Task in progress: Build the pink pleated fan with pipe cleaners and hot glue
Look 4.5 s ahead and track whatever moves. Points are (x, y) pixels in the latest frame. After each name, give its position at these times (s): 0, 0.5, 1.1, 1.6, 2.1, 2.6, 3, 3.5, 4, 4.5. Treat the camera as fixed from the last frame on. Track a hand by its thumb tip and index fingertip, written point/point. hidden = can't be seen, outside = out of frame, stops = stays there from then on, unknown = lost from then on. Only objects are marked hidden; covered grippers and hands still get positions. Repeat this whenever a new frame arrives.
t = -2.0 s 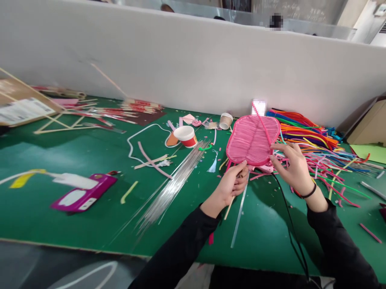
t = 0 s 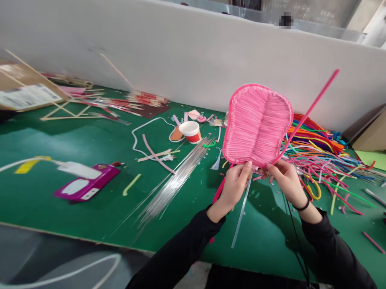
pink pleated fan with pipe cleaner trim: (257, 126) (260, 127) (266, 131) (263, 130) (259, 128) (251, 125) (250, 124) (252, 125) (253, 129) (253, 129)
right hand: (264, 163)/(262, 168) (289, 150)/(290, 146) (291, 152)/(291, 154) (283, 158)/(286, 148) (281, 155)/(287, 147) (271, 161)/(277, 142) (268, 163)/(279, 143) stops

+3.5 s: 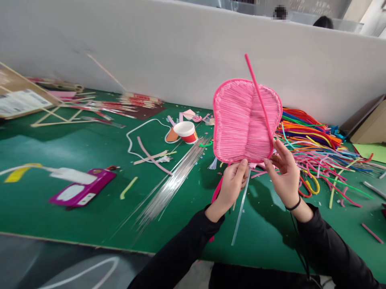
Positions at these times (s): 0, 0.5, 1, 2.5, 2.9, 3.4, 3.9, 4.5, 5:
right hand: (265, 161)/(276, 140) (264, 160)/(275, 140) (264, 161)/(275, 141) (266, 163)/(272, 145) (263, 163)/(270, 148) (262, 163)/(271, 147) (263, 161)/(269, 145) (256, 165)/(256, 166) (256, 166)/(256, 165)

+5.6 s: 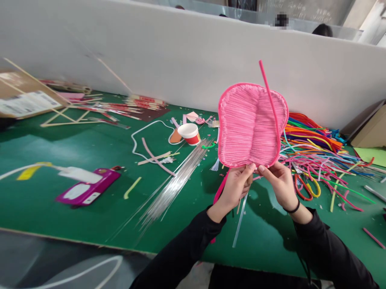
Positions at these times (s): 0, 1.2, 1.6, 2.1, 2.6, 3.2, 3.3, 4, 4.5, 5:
pink pleated fan with pipe cleaner trim: (252, 126) (258, 130) (265, 131) (269, 132) (266, 133) (254, 128) (254, 127) stops
left hand: (255, 162)/(245, 182) (253, 164)/(249, 177) (254, 167)/(253, 178) (257, 169)/(252, 181) (255, 166)/(251, 179) (249, 160)/(244, 175) (249, 161)/(245, 176) (251, 161)/(247, 176) (251, 163)/(247, 179) (250, 163)/(245, 179)
right hand: (258, 167)/(258, 166) (253, 171)/(253, 167) (257, 166)/(256, 169) (259, 166)/(259, 169) (255, 167)/(257, 169) (268, 158)/(267, 166) (268, 159)/(267, 165) (270, 160)/(279, 148) (270, 160)/(277, 153) (274, 159)/(275, 153)

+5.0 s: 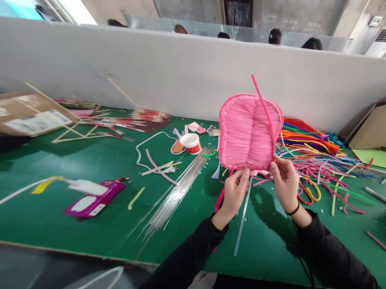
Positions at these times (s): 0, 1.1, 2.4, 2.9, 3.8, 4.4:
pink pleated fan with pipe cleaner trim: (250, 132) (252, 134) (254, 133) (256, 134) stops
right hand: (271, 164)/(272, 158) (273, 159)/(272, 162) (273, 159)/(276, 160) (273, 163)/(275, 161) (273, 158)/(273, 162) (273, 159)/(275, 166)

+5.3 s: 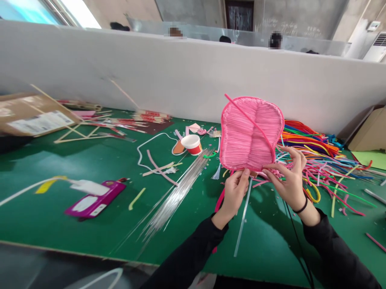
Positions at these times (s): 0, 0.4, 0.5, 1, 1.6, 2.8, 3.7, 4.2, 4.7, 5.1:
right hand: (266, 168)/(266, 167) (265, 168)/(266, 167) (266, 168)/(266, 167) (282, 163)/(278, 168) (279, 166)/(278, 164) (285, 158)/(282, 160) (297, 154)/(292, 165) (269, 170)/(269, 169) (267, 172)/(265, 169) (267, 170)/(264, 170)

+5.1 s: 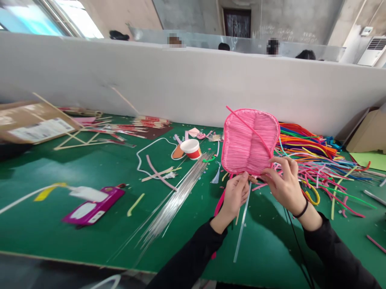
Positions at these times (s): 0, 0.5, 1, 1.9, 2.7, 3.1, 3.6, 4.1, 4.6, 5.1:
pink pleated fan with pipe cleaner trim: (250, 142) (245, 144) (239, 142) (248, 152) (247, 150) (248, 148) (245, 149) stops
left hand: (248, 171)/(245, 189) (246, 168)/(248, 182) (243, 165)/(247, 177) (251, 170)/(253, 184) (251, 173)/(252, 186) (251, 174)/(253, 186) (251, 174)/(254, 187) (251, 174)/(254, 187) (246, 171)/(252, 183) (250, 174)/(254, 187)
right hand: (266, 173)/(262, 173) (262, 174)/(260, 165) (266, 171)/(270, 173) (262, 172)/(263, 171) (265, 172)/(266, 168) (265, 173)/(264, 175) stops

